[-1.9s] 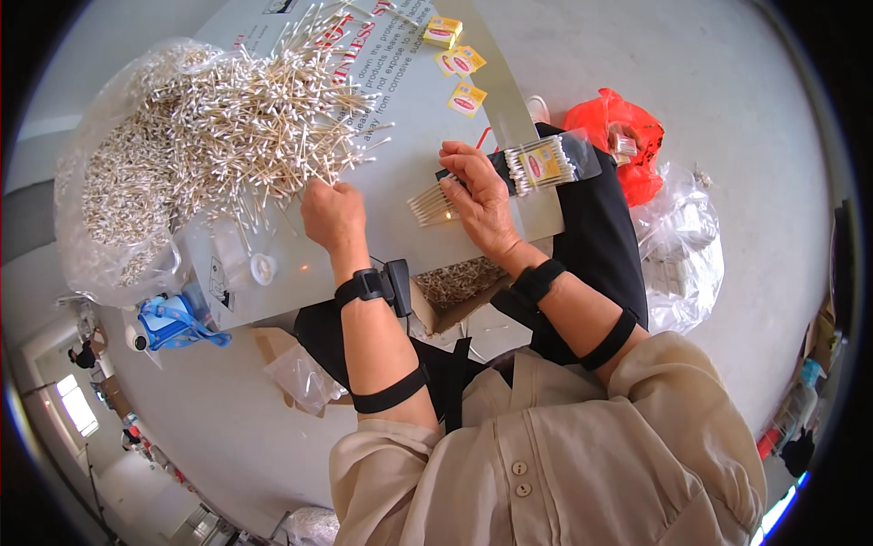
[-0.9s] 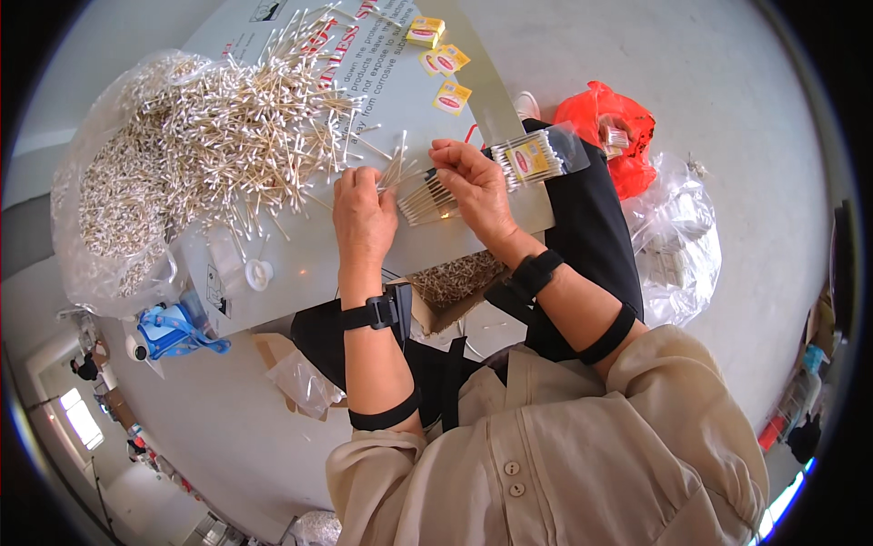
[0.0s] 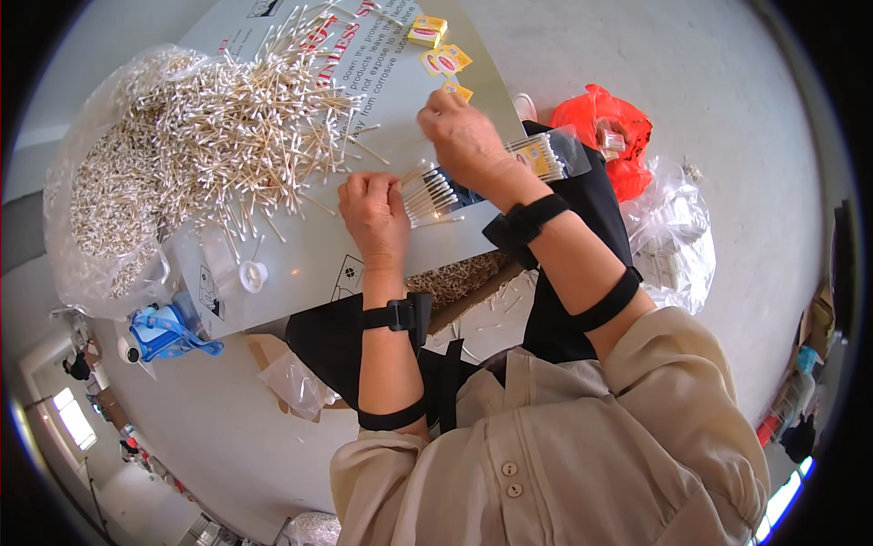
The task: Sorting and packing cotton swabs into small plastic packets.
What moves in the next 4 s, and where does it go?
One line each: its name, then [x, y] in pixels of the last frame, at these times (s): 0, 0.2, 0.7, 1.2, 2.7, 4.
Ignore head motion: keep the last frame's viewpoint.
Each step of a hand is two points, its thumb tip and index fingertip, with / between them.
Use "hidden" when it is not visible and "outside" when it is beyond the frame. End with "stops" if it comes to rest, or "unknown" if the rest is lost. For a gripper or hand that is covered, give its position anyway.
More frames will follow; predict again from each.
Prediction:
left hand: [392, 188]/[390, 180] [401, 196]/[386, 170] [440, 200]/[395, 158] unknown
right hand: [444, 135]/[434, 127] [428, 151]/[422, 149] [434, 165]/[429, 158] [438, 174]/[440, 171] [448, 165]/[439, 157] [453, 162]/[448, 157]

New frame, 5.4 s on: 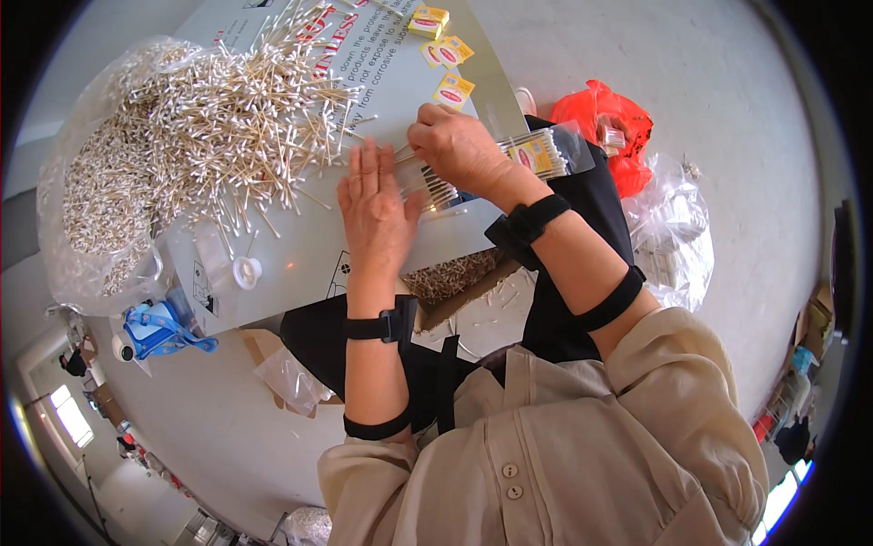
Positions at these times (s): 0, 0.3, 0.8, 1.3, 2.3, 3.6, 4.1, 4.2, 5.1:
left hand: [412, 194]/[385, 150] [429, 192]/[390, 150] [362, 165]/[346, 140] [364, 169]/[352, 141] [443, 209]/[396, 163] [442, 209]/[394, 164] [388, 196]/[348, 167] [376, 196]/[340, 170] unknown
right hand: [420, 149]/[425, 147] [440, 132]/[438, 126] [423, 129]/[412, 108] [431, 158]/[423, 129] [445, 180]/[447, 176] [479, 175]/[481, 172] [452, 194]/[451, 168] [449, 182]/[447, 148] [455, 193]/[451, 186]

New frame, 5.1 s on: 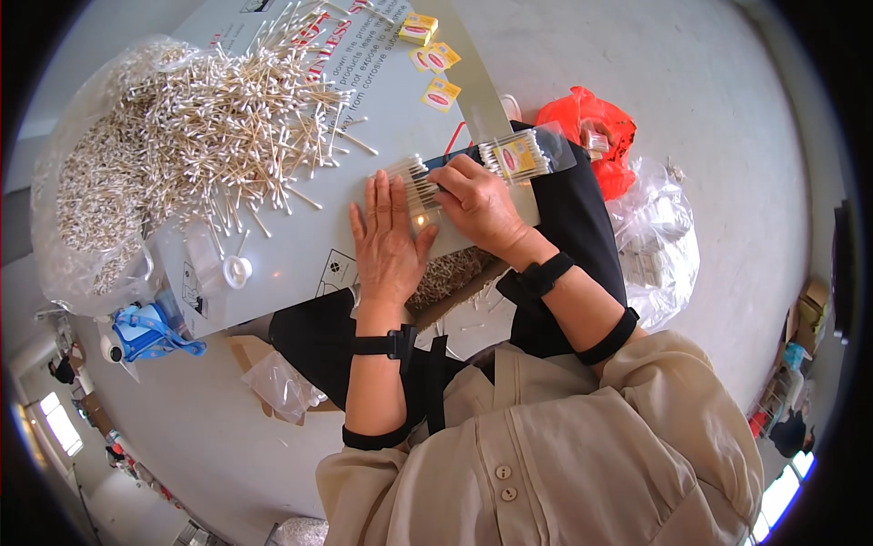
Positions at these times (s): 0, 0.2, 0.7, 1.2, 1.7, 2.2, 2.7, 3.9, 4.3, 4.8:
right hand: [441, 193]/[438, 186] [441, 193]/[441, 188] [442, 194]/[444, 192] [434, 164]/[431, 143] [429, 153]/[423, 130] [451, 196]/[448, 186] [448, 202]/[449, 199] [440, 189]/[438, 184] [435, 173]/[433, 168] [433, 168]/[432, 170]

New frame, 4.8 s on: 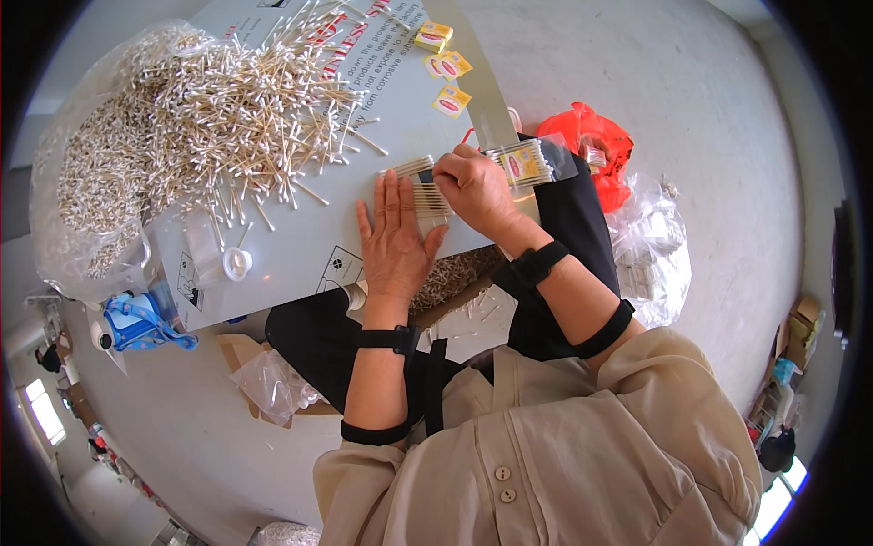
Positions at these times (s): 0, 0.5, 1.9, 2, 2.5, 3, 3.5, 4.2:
single cotton swab: hidden [413, 168] [399, 147] stops
right hand: [440, 172]/[439, 174] [435, 163]/[433, 161] [448, 214]/[428, 183] [449, 210]/[428, 183] [451, 230]/[439, 189] [451, 235]/[439, 178] [457, 239]/[447, 181] [502, 192]/[509, 134]

